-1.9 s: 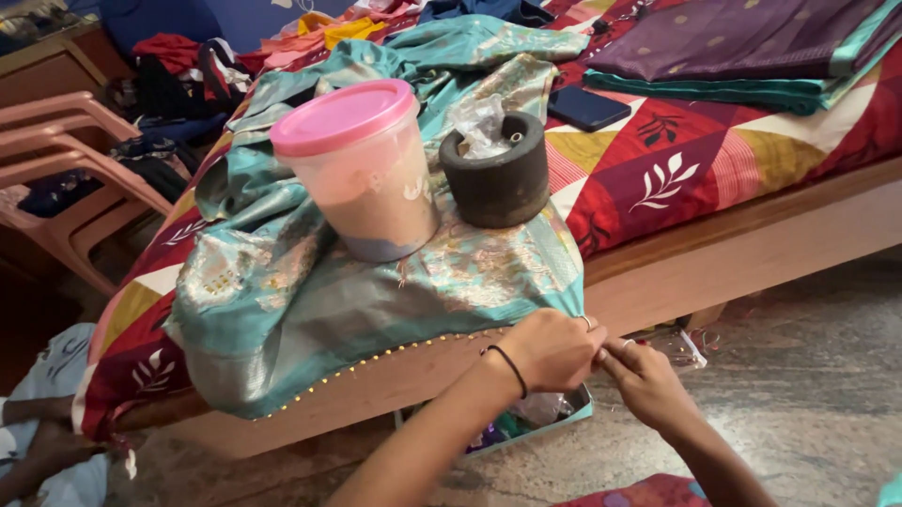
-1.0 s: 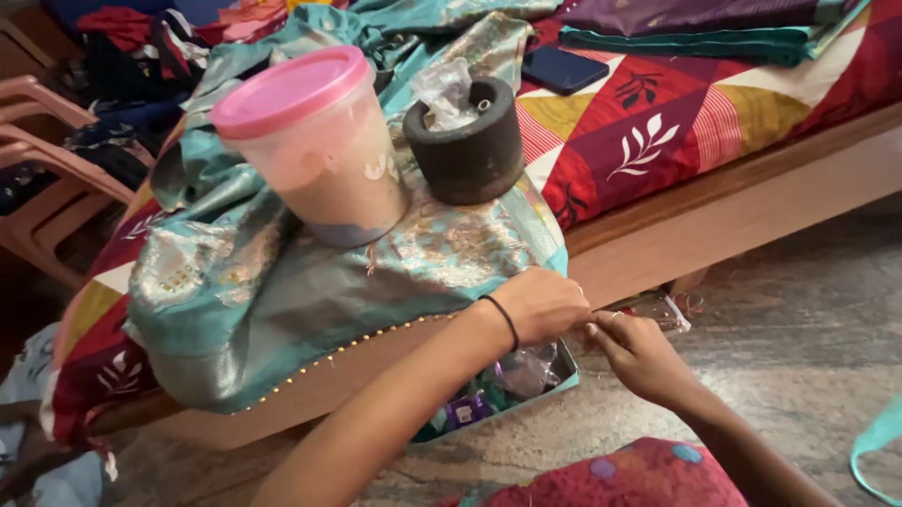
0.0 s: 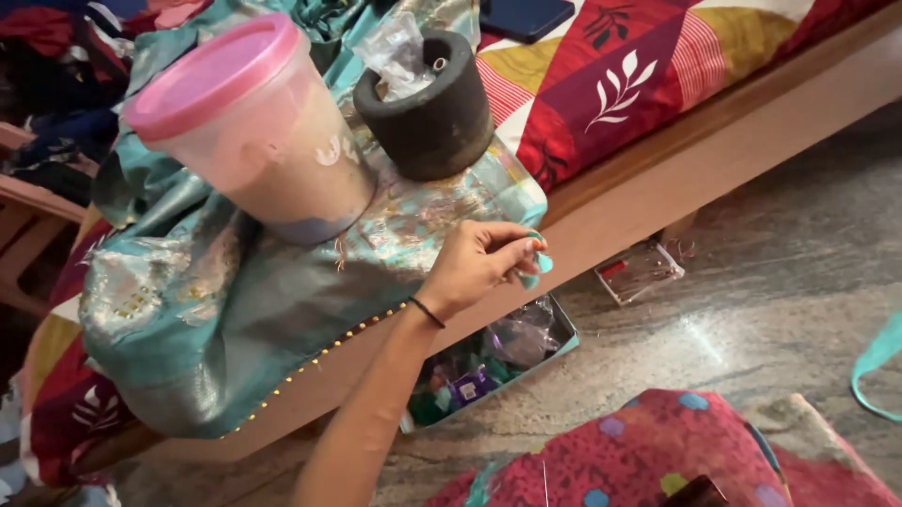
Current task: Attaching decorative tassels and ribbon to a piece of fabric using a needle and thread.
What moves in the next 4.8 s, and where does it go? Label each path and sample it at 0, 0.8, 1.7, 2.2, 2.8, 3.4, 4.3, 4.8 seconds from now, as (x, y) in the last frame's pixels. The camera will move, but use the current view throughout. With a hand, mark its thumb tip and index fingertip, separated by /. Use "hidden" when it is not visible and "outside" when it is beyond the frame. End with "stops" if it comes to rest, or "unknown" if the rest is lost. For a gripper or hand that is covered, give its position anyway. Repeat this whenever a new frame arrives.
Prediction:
left hand: (527, 243)/(541, 246) (515, 234)/(530, 234) (503, 230)/(515, 232) (506, 237)/(520, 235) (505, 233)/(518, 235) (499, 238)/(515, 236) (500, 233)/(514, 231) (497, 237)/(510, 238)

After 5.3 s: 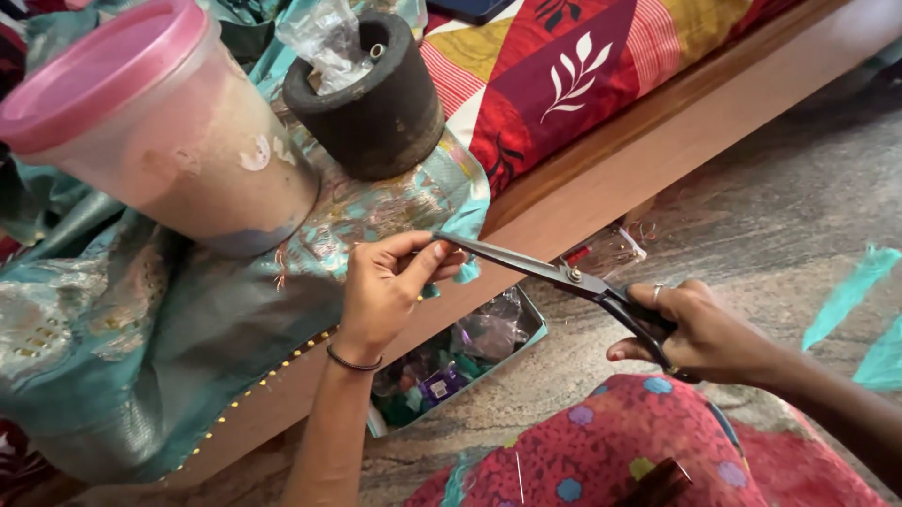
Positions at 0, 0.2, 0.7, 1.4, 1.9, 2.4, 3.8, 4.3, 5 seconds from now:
black-handled scissors: (574, 276) (577, 272) (571, 275) (579, 271) (551, 271) (569, 263) (563, 260) stops
left hand: (440, 245)/(456, 242) (439, 244)/(454, 240) (437, 242)/(452, 239) (432, 253)/(445, 250) (425, 261)/(440, 257) (411, 255)/(426, 252) (417, 262)/(431, 258) stops
right hand: (610, 356)/(642, 326) (614, 353)/(642, 323) (604, 359)/(637, 327) (609, 359)/(631, 316) (591, 352)/(623, 313) (608, 350)/(638, 307) (616, 334)/(632, 301) (609, 337)/(641, 297) (614, 342)/(635, 295)

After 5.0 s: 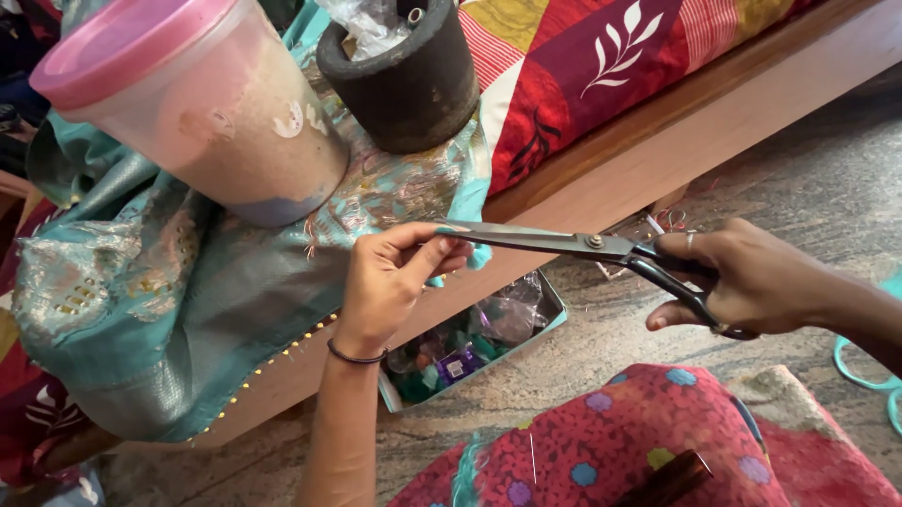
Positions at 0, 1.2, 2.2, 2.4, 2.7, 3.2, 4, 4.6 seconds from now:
black-handled scissors: (595, 244) (588, 235) (583, 230) (590, 229) (600, 253) (561, 266) (571, 255) (566, 258)
right hand: (647, 329)/(671, 283) (647, 306)/(664, 269) (645, 297)/(662, 255) (652, 294)/(673, 261) (648, 348)/(663, 306) (601, 360)/(639, 315) (605, 352)/(637, 305) (610, 339)/(644, 306)

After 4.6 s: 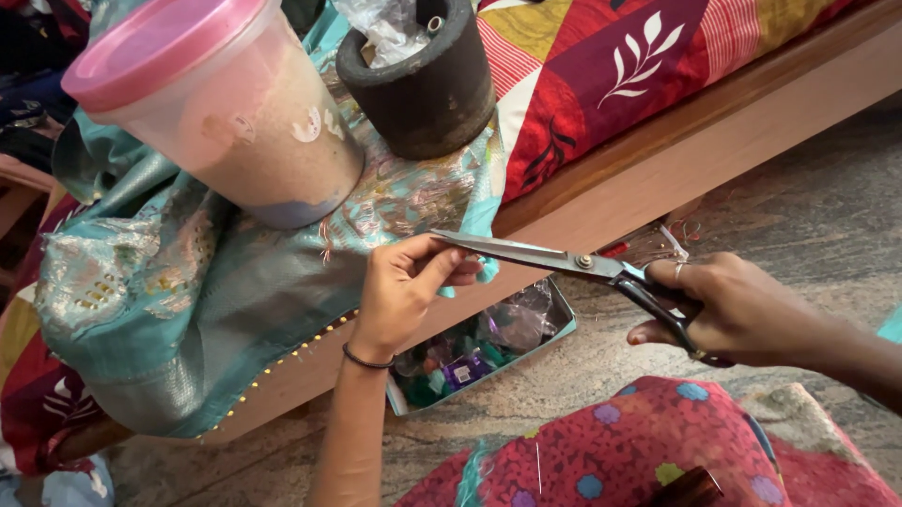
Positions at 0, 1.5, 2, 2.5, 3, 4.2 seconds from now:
teal silk saree with tassels: (273, 256) (263, 261) (256, 267) (266, 255) (270, 254) (274, 262)
left hand: (456, 250)/(471, 251) (505, 282)/(499, 255) (514, 256)/(516, 246) (537, 250)/(537, 246) (488, 243)/(539, 233) (526, 267)/(531, 251)
right hand: (627, 345)/(661, 312) (725, 477)/(741, 460) (670, 416)/(669, 396) (551, 220)/(555, 229) (576, 210)/(575, 222) (573, 218)/(566, 215)

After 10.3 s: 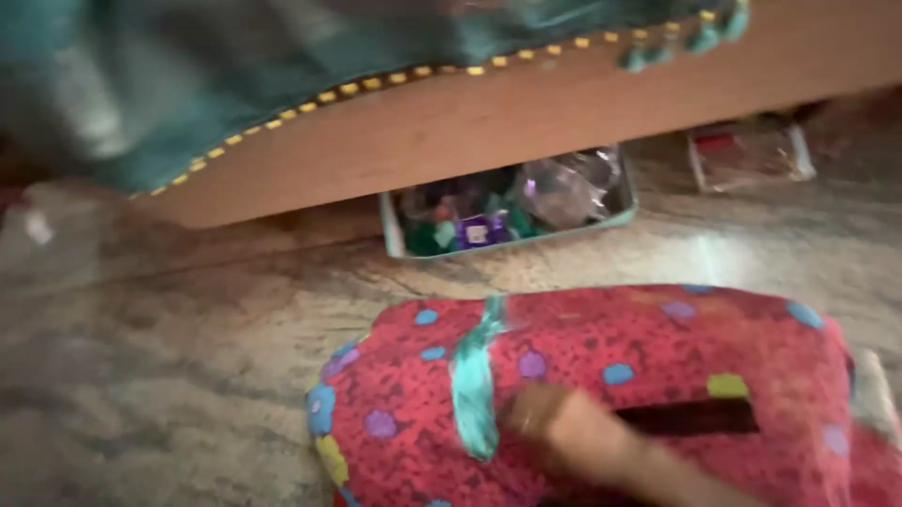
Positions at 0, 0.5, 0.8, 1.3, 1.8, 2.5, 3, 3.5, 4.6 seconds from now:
short teal silk thread bundle: (472, 380) (472, 380) (492, 365) (517, 350) (698, 243) (715, 329) (713, 317) (683, 270) (669, 243)
dark brown comb: (684, 417) (684, 417) (684, 417) (639, 445) (700, 443) (835, 438) outside stops
sewing needle: hidden hidden hidden (552, 464) (825, 186) (692, 336) (749, 295) (827, 240) hidden
right hand: (527, 420)/(511, 404) outside/(502, 505) (519, 452)/(513, 432) (662, 441)/(655, 414) (747, 463)/(754, 444) (885, 486)/(869, 461) (778, 319)/(765, 279) (869, 207)/(828, 195) (739, 190)/(737, 271)

